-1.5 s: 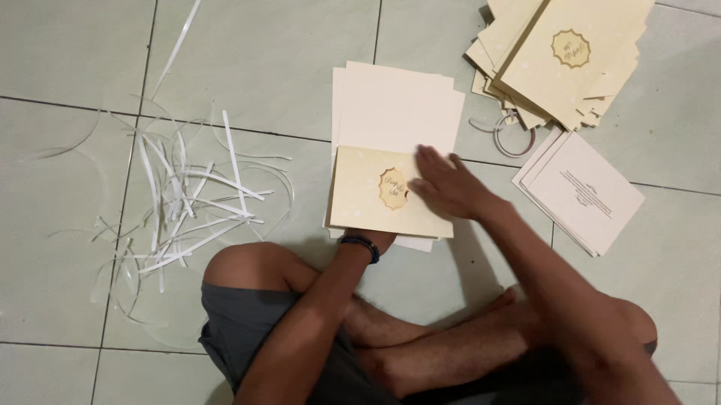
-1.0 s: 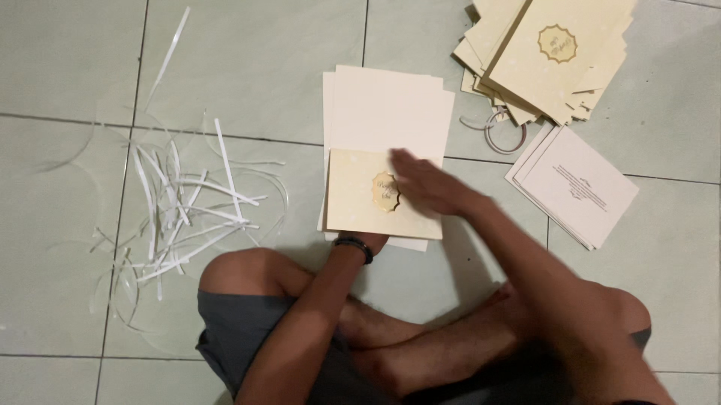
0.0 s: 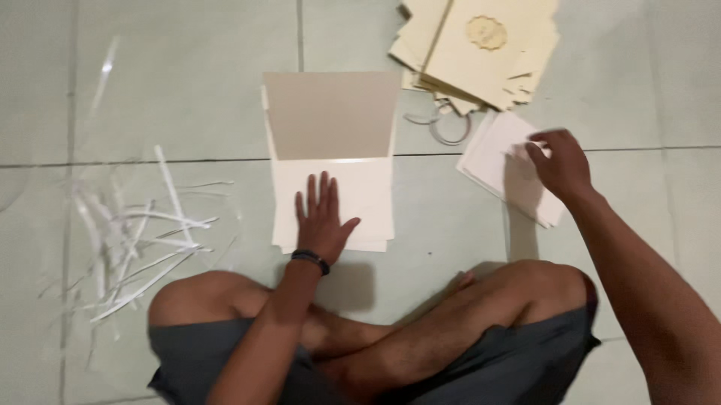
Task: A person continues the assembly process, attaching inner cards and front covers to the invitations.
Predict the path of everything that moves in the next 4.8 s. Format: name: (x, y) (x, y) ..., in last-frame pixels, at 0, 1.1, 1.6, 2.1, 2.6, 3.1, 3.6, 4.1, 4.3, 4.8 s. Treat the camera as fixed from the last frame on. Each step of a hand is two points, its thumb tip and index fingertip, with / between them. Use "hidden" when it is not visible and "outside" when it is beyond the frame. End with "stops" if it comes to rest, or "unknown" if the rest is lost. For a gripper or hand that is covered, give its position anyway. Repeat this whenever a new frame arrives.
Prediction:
white printed inner card: (518, 163) (550, 163) (352, 200) (343, 200) stops
left hand: (362, 225)/(336, 186) (343, 205)/(346, 187) (305, 189)/(300, 180) (297, 182)/(295, 180) (291, 186)/(291, 184) stops
right hand: (524, 151)/(530, 147) (589, 178)/(592, 150) (394, 186)/(395, 183) (385, 181)/(390, 184) (382, 182)/(390, 190) (386, 183)/(391, 189) (388, 182)/(393, 187) stops

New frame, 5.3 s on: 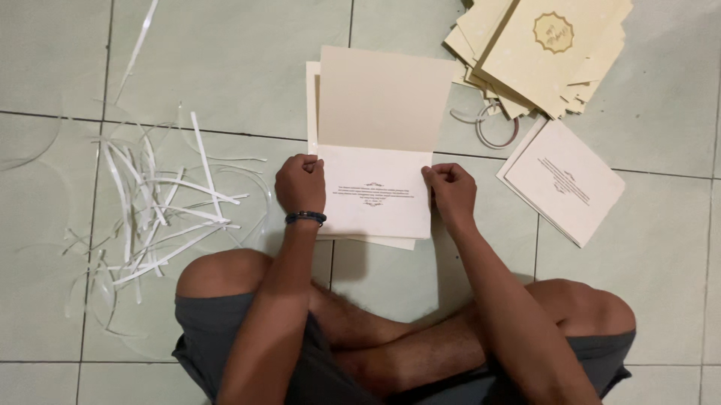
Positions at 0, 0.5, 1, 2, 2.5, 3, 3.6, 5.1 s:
cream invitation cover with gold emblem: (377, 144) (377, 145) (376, 145) (379, 144) (372, 145) (369, 185) (375, 178) (376, 183)
left hand: (319, 170)/(317, 167) (317, 171)/(315, 167) (317, 170)/(315, 166) (351, 181)/(356, 163) (378, 208)/(358, 177) (384, 190)/(371, 161) (359, 204)/(354, 162) (350, 201)/(332, 168)
right hand: (425, 178)/(430, 179) (426, 179)/(431, 180) (425, 181)/(430, 181) (406, 190)/(394, 164) (461, 113)/(448, 109) (396, 206)/(390, 153) (383, 196)/(390, 148) (372, 209)/(376, 163)

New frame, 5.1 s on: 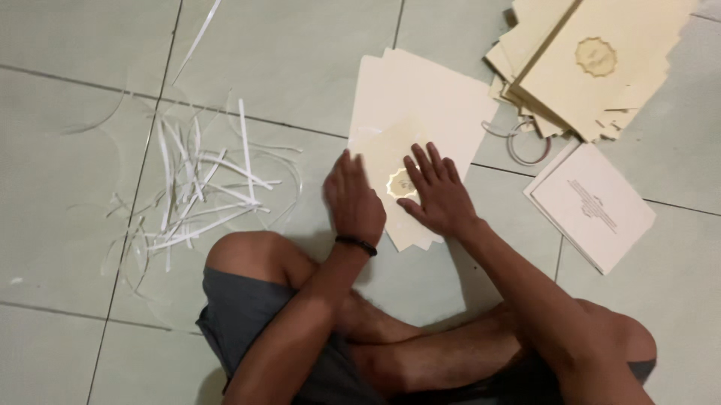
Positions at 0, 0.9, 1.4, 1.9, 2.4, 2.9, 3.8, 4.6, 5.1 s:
cream invitation cover with gold emblem: (406, 182) (404, 179) (400, 181) (406, 179) (461, 126) (532, 57) stops
cream invitation cover with gold emblem: (419, 99) (419, 99) (419, 99) (419, 99) (419, 99) (410, 157) (392, 158) stops
stack of unfolded cream covers: (366, 101) (366, 101) (366, 101) (366, 101) (366, 101) (408, 182) (390, 167) stops
left hand: (377, 199)/(364, 164) (422, 214)/(416, 180) (420, 215)/(415, 178) (406, 212)/(409, 187) (352, 197)/(344, 178) (357, 204)/(348, 190) (352, 186)/(348, 171) (365, 210)/(350, 183) (364, 211)/(351, 183)
right hand: (397, 208)/(407, 165) (414, 124)/(425, 125) (465, 208)/(476, 207) (463, 210)/(481, 199) (577, 160)/(581, 158) (463, 197)/(481, 185) (446, 200)/(457, 182) (444, 180)/(448, 179) (443, 180)/(449, 181)

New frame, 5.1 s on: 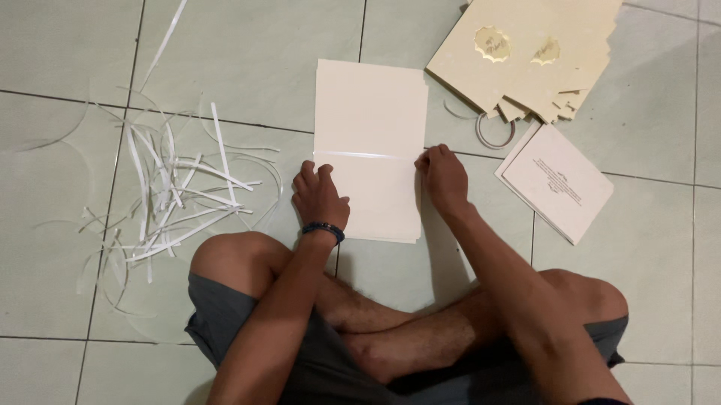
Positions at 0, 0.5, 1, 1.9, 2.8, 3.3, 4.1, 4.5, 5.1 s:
cream invitation cover with gold emblem: (367, 154) (370, 155) (372, 154) (367, 157) (372, 172) (370, 187) (377, 189) (372, 189) (370, 176)
left hand: (347, 205)/(332, 179) (349, 206)/(333, 179) (351, 207)/(334, 185) (381, 225)/(363, 178) (383, 225)/(365, 180) (383, 221)/(369, 202) (353, 234)/(335, 216) (377, 222)/(353, 202) (384, 227)/(365, 168)
right hand: (420, 169)/(426, 170) (416, 171)/(419, 168) (229, 191)/(200, 145) (401, 114)/(405, 82) (386, 156)/(378, 126) (340, 190)/(349, 163) (406, 180)/(397, 162) (338, 177)/(330, 159) (584, 174)/(600, 172)

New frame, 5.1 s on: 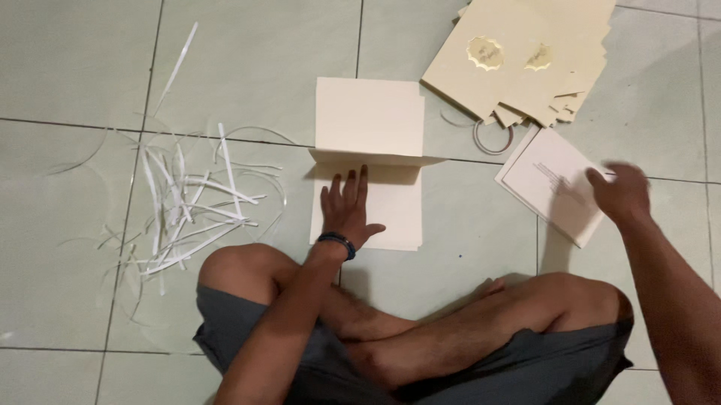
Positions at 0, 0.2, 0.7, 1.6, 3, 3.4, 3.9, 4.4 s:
cream invitation cover with gold emblem: (371, 183) (371, 184) (371, 163) (378, 134) (374, 158) stops
white printed inner card: (557, 185) (564, 182) (588, 181) (388, 211) (372, 206) stops
left hand: (386, 233)/(365, 175) (387, 235)/(368, 174) (385, 234)/(366, 167) (343, 189)/(342, 183) (322, 183)/(323, 185) stops
right hand: (585, 173)/(602, 171) (578, 195)/(632, 216) (630, 199)/(658, 203) (446, 211)/(446, 197) (417, 188)/(422, 190) stops

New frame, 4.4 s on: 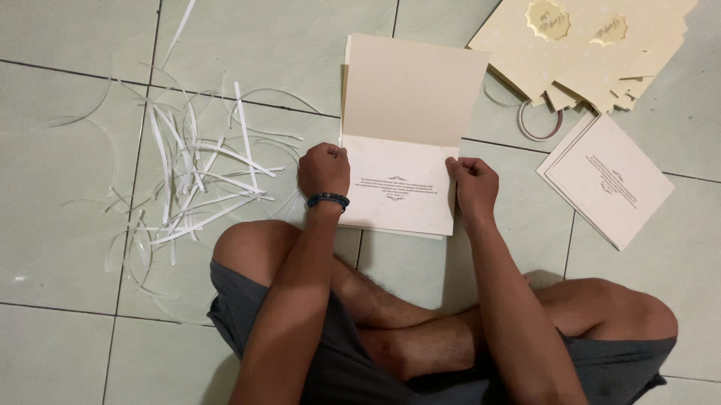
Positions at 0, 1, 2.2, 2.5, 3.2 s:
cream invitation cover with gold emblem: (402, 136) (400, 136) (403, 135) (401, 135) (403, 162)
white printed inner card: (397, 187) (396, 186) (394, 186) (396, 184) (407, 200)
left hand: (340, 159)/(341, 162) (340, 159)/(340, 161) (386, 180)/(390, 153) (387, 181)/(388, 157) (411, 213)/(395, 174)
right hand: (448, 167)/(450, 171) (449, 168)/(454, 172) (404, 180)/(398, 159) (435, 183)/(437, 161) (463, 158)/(446, 131)

